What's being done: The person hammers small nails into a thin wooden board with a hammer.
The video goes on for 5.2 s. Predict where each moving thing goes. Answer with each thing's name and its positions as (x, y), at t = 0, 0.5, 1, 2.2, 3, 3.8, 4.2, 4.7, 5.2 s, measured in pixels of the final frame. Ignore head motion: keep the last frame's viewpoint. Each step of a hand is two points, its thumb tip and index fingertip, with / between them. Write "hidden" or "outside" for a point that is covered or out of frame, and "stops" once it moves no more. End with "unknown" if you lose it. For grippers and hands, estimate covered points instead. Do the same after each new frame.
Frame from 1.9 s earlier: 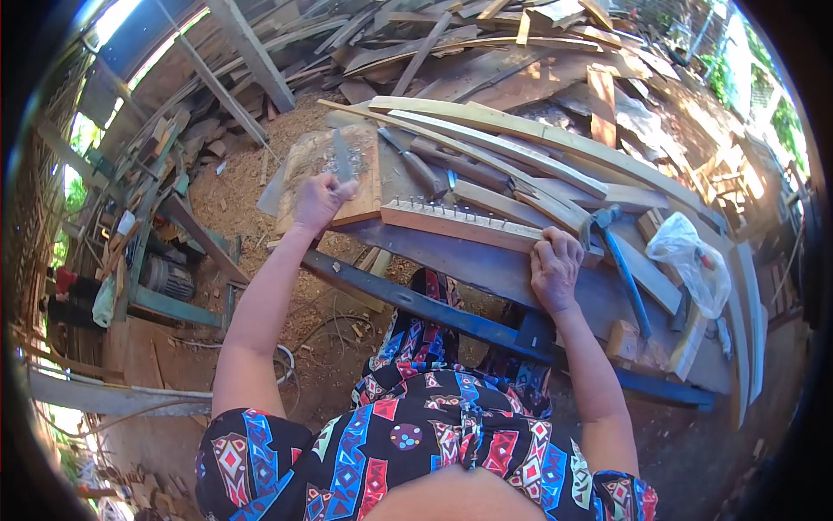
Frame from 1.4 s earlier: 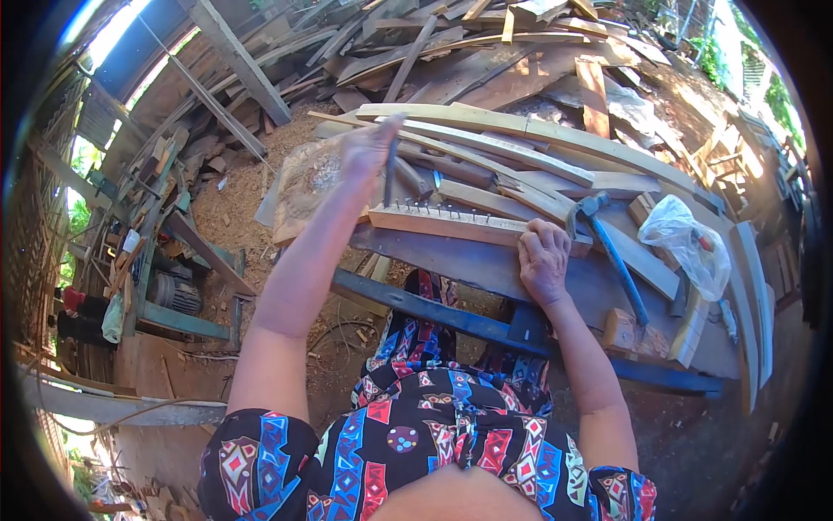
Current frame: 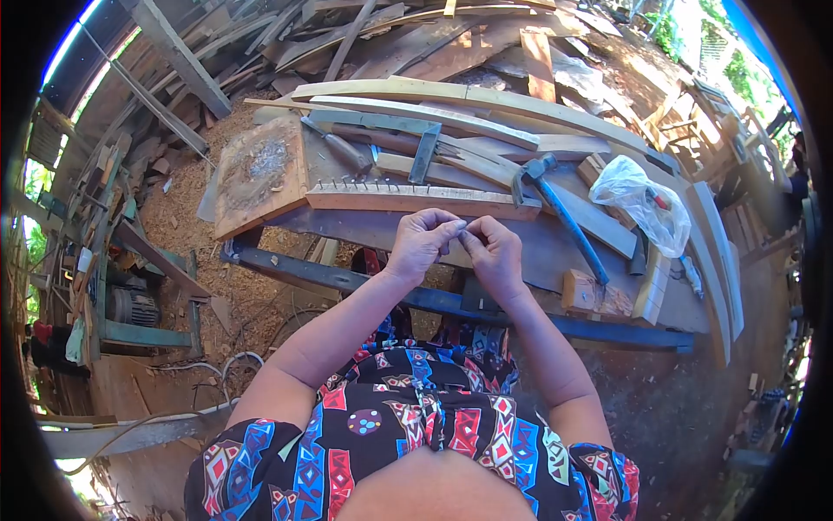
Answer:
claw hammer with blue handle: (560, 211) (556, 204) (557, 206) (491, 172) (489, 160) (477, 152) (484, 167) (582, 206) (587, 222)
small nail: (461, 229) (426, 187) (426, 188) (432, 196) hidden hidden hidden hidden hidden
left hand: (461, 225)/(461, 226) (441, 182)/(438, 183) (441, 182)/(435, 183) (439, 198)/(436, 197) (426, 205)/(409, 185) (426, 206)/(410, 185) (425, 209)/(410, 185) (425, 215)/(407, 184) (423, 189)/(435, 189)
right hand: (461, 234)/(469, 237) (548, 209)/(560, 187) (553, 216)/(562, 196) (489, 187)/(487, 176) (489, 176)/(487, 168) (475, 167)/(476, 160) (485, 179)/(485, 178) (579, 214)/(586, 205) (534, 210)/(537, 191)

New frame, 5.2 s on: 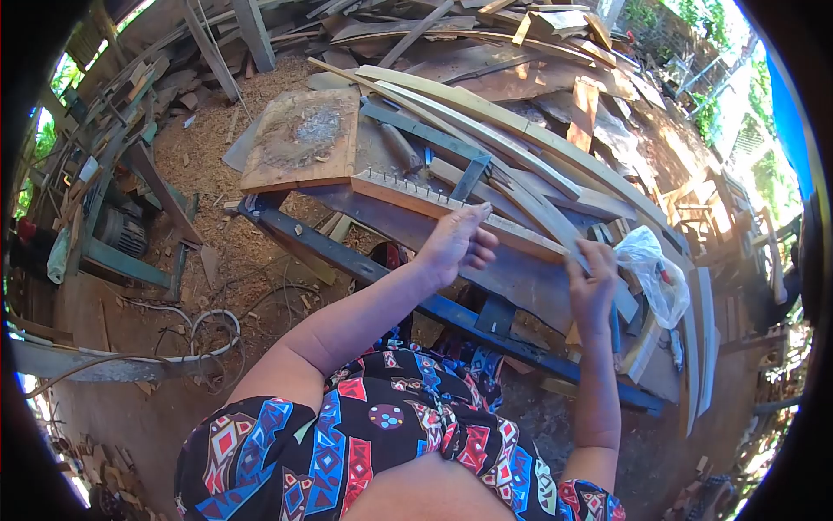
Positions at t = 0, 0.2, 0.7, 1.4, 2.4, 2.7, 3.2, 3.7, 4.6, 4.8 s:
left hand: (485, 208)/(489, 210) (486, 214)/(503, 231) (485, 219)/(506, 236) (501, 232)/(503, 226) (501, 226)/(497, 222) (505, 234)/(499, 230) (502, 240)/(499, 230) (495, 232)/(495, 185) (499, 219)/(498, 216) (500, 220)/(498, 220)
right hand: (573, 257)/(581, 240) (500, 272)/(500, 253) (508, 264)/(509, 259) (514, 216)/(512, 216) (513, 231)/(509, 234) (513, 229)/(508, 228) (510, 226)/(507, 231) (508, 209)/(507, 211) (505, 209)/(506, 212) (566, 217)/(573, 205)

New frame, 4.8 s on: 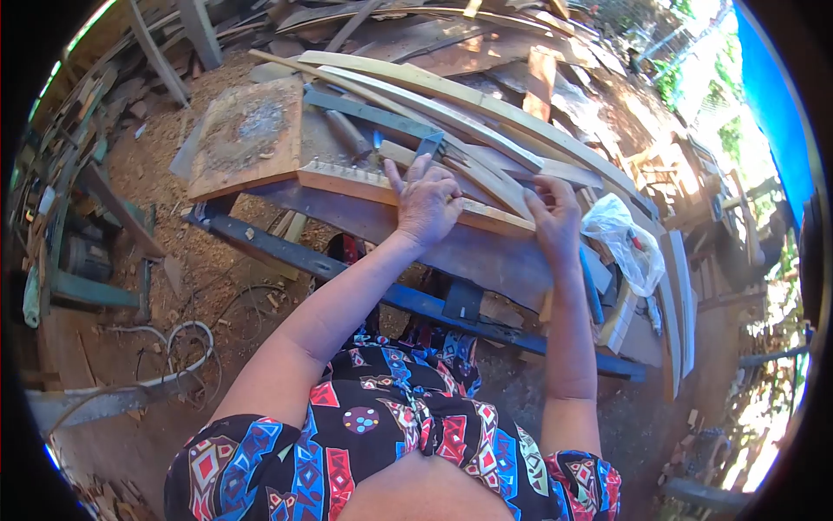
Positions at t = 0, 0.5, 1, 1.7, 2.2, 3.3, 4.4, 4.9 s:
claw hammer with blue handle: (588, 277) (586, 249) (586, 232) (548, 195) (525, 211) (491, 219) (513, 197) (515, 202)
left hand: (458, 201)/(455, 201) (459, 200)/(454, 203) (457, 201)/(453, 203) (457, 203)/(453, 203) (455, 202)/(452, 200) (445, 206)/(429, 196) (445, 208)/(430, 197) (437, 207)/(429, 175)
right hand: (529, 193)/(535, 180) (577, 263)/(591, 245) (576, 246)/(582, 243) (544, 214)/(544, 203) (526, 231)/(533, 214) (514, 231)/(523, 208) (523, 221)/(530, 190) (533, 220)/(540, 182)

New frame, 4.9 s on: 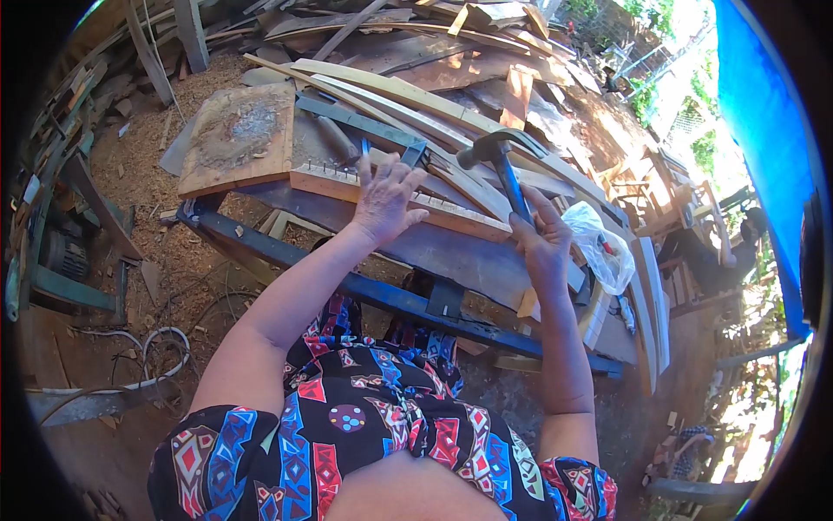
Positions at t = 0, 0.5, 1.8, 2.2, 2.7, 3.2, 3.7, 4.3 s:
claw hammer with blue handle: (510, 185) (471, 195) (481, 181) (447, 179) (429, 189) (476, 206) (512, 219) (538, 249)
left hand: (423, 209)/(417, 180) (389, 203)/(376, 185) (389, 204)/(379, 180) (390, 202)/(374, 153) (391, 201)/(374, 150) (390, 199)/(378, 169) (390, 203)/(382, 171) (343, 194)/(325, 155)
right hand: (514, 218)/(520, 185) (478, 219)/(479, 186) (483, 215)/(488, 180) (449, 210)/(453, 177) (431, 204)/(434, 171) (482, 229)/(485, 199) (510, 246)/(518, 220) (531, 253)/(537, 244)

